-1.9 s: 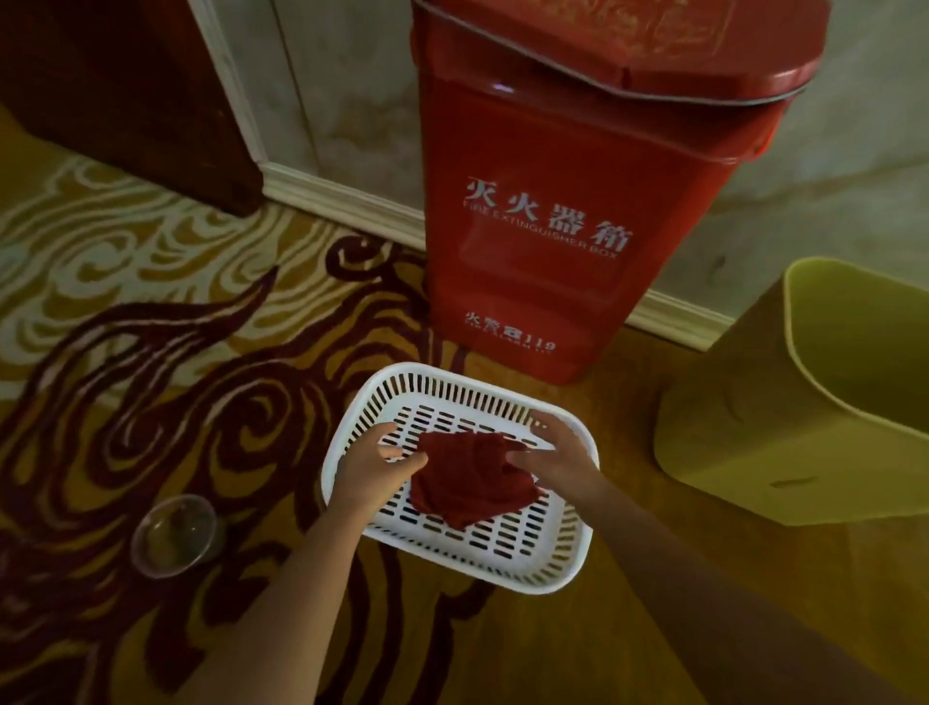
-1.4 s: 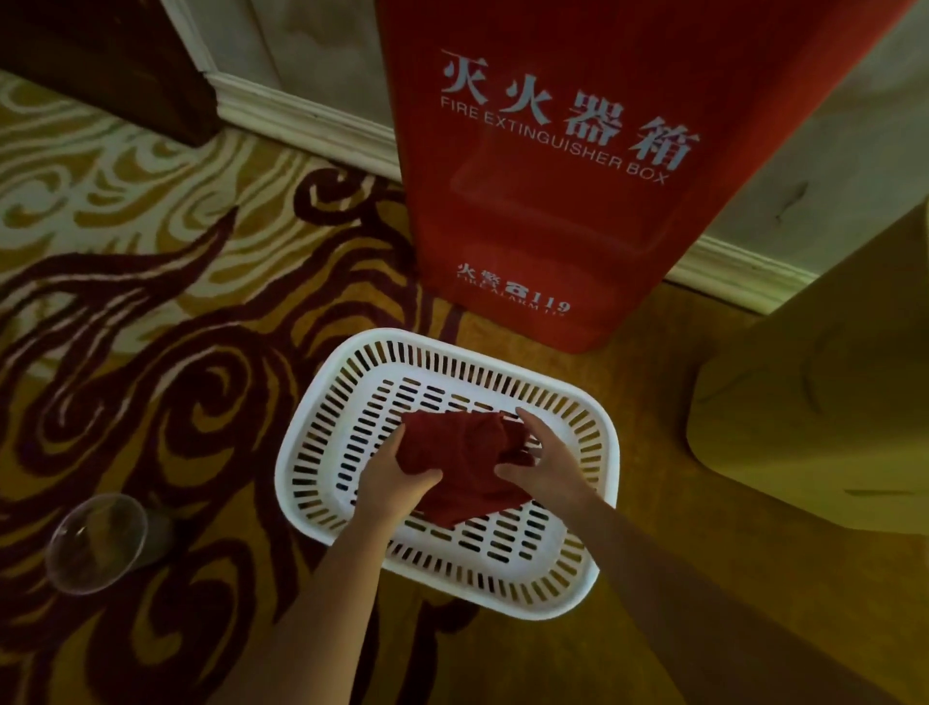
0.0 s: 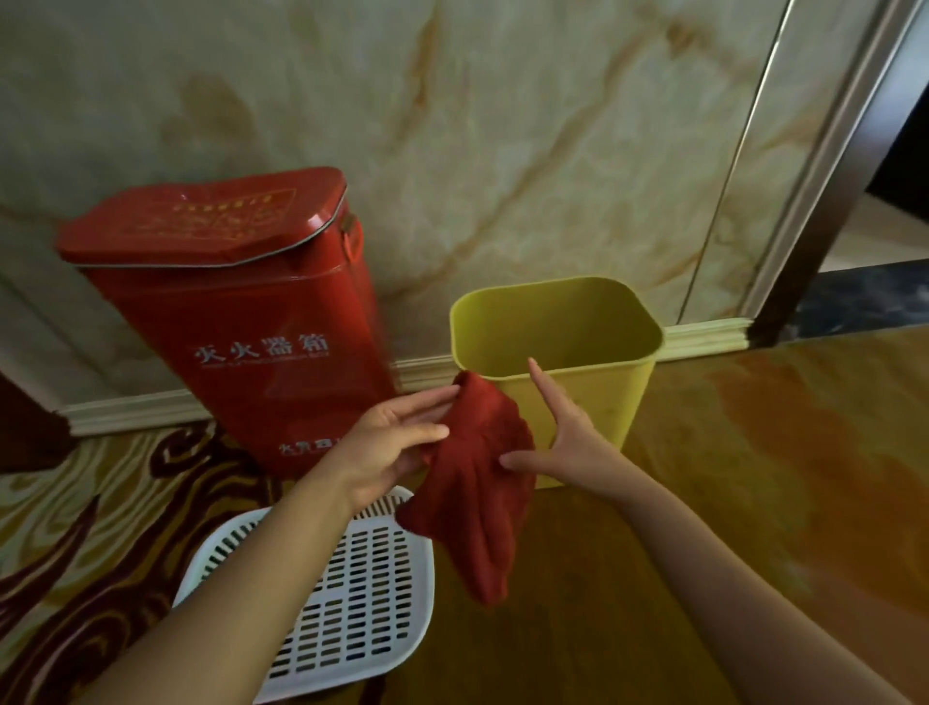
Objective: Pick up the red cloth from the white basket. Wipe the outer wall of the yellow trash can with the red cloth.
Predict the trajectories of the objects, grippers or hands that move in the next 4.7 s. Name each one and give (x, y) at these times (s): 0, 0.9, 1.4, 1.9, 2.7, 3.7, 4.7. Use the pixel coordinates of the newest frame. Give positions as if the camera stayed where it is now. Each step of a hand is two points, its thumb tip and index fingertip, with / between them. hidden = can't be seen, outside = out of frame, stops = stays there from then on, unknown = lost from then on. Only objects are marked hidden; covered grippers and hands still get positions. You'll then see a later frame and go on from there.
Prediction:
red cloth: (476, 480) (579, 481) (632, 472) (566, 380) (626, 465) (551, 412) (589, 375)
yellow trash can: (559, 371) (559, 371) (539, 400) (523, 458) (515, 448) (536, 461) (536, 426)
left hand: (449, 441)/(464, 395) (526, 368)/(541, 330) (541, 338)/(555, 337) (482, 368)/(489, 355) (477, 360)/(484, 347) (469, 400)/(485, 358) (510, 335)/(523, 328)
right hand: (494, 465)/(520, 361) (562, 441)/(552, 410) (646, 436)/(643, 404) (537, 379)/(531, 340) (577, 448)/(606, 415) (492, 403)/(493, 364) (553, 367)/(565, 322)

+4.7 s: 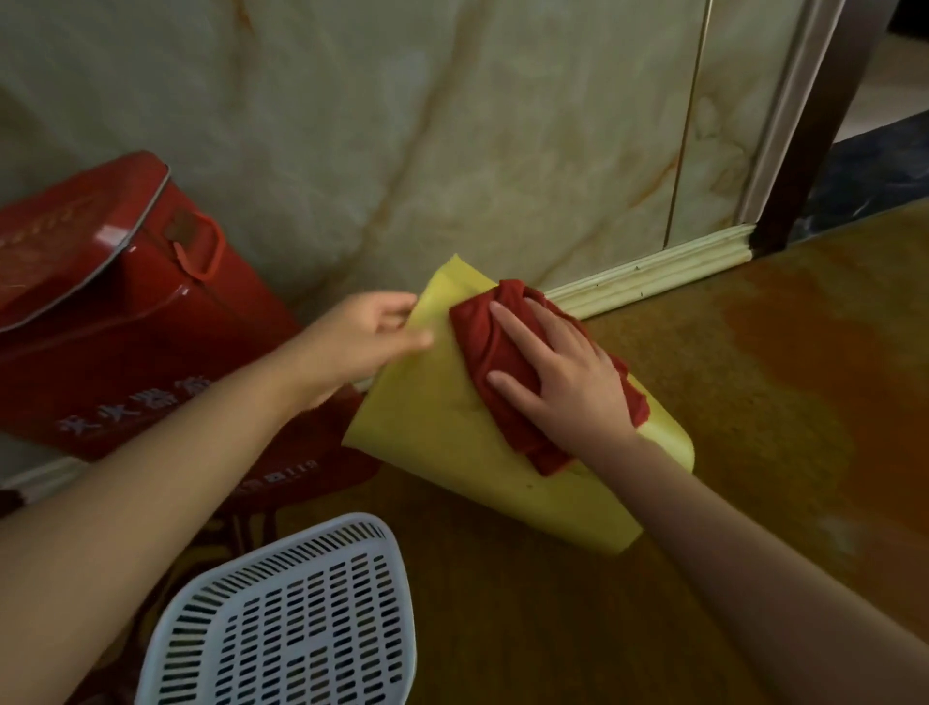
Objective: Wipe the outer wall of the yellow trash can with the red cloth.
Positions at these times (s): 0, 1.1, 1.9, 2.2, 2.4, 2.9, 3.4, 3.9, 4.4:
red cloth: (537, 374) (547, 332) (556, 296) (640, 357) (642, 353) (612, 358) (529, 310) (602, 438) (515, 391)
yellow trash can: (508, 414) (524, 364) (567, 337) (528, 331) (518, 321) (484, 351) (494, 360) (485, 394) (484, 399)
left hand: (424, 337)/(444, 322) (434, 275)/(444, 266) (481, 321)/(512, 305) (432, 324)/(468, 309) (453, 292)/(477, 286) (459, 251)/(471, 252) (438, 319)/(456, 313) (431, 354)/(460, 332) (403, 374)/(423, 321)
right hand: (489, 371)/(497, 302) (486, 330)/(502, 260) (500, 252)/(520, 206) (640, 322)/(655, 303) (611, 312)/(619, 286) (558, 354)/(594, 302) (482, 317)/(478, 266) (589, 397)/(612, 369) (470, 370)/(477, 322)

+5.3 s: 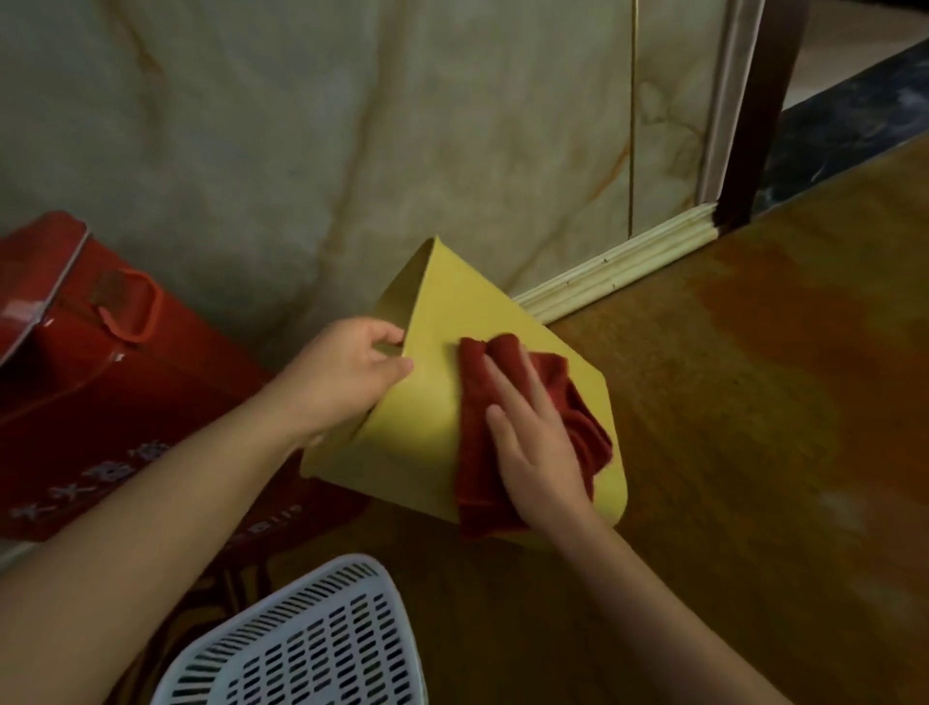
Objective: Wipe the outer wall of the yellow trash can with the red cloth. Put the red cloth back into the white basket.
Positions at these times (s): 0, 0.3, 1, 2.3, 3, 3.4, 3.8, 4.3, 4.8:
red cloth: (523, 429) (558, 435) (495, 360) (586, 396) (573, 417) (582, 454) (536, 525) (426, 684) outside
yellow trash can: (464, 400) (444, 429) (466, 395) (456, 355) (512, 333) (540, 339) (570, 352) stops
left hand: (411, 352)/(409, 329) (416, 298)/(419, 311) (415, 297)/(435, 294) (409, 359)/(420, 348) (493, 319)/(487, 317) (560, 346)/(555, 346) (421, 497)/(416, 452) (430, 698)/(419, 647) outside
right hand: (485, 402)/(482, 349) (544, 401)/(548, 364) (434, 344)/(431, 286) (563, 392)/(582, 332) (550, 453)/(549, 400) (564, 499)/(554, 445) (531, 559)/(520, 502) (410, 653)/(415, 576) (293, 692)/(269, 637)

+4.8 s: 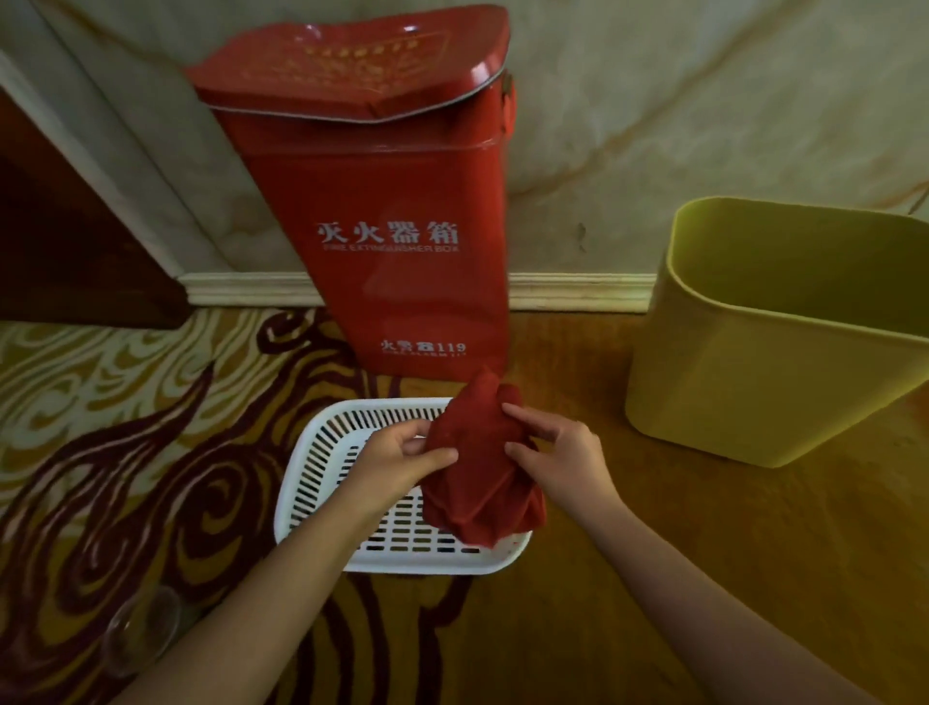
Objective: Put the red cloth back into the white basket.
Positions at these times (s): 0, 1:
red cloth: (482, 462) (422, 497)
left hand: (458, 453)/(460, 434) (388, 491)/(389, 480)
right hand: (505, 446)/(501, 401) (435, 500)/(434, 464)

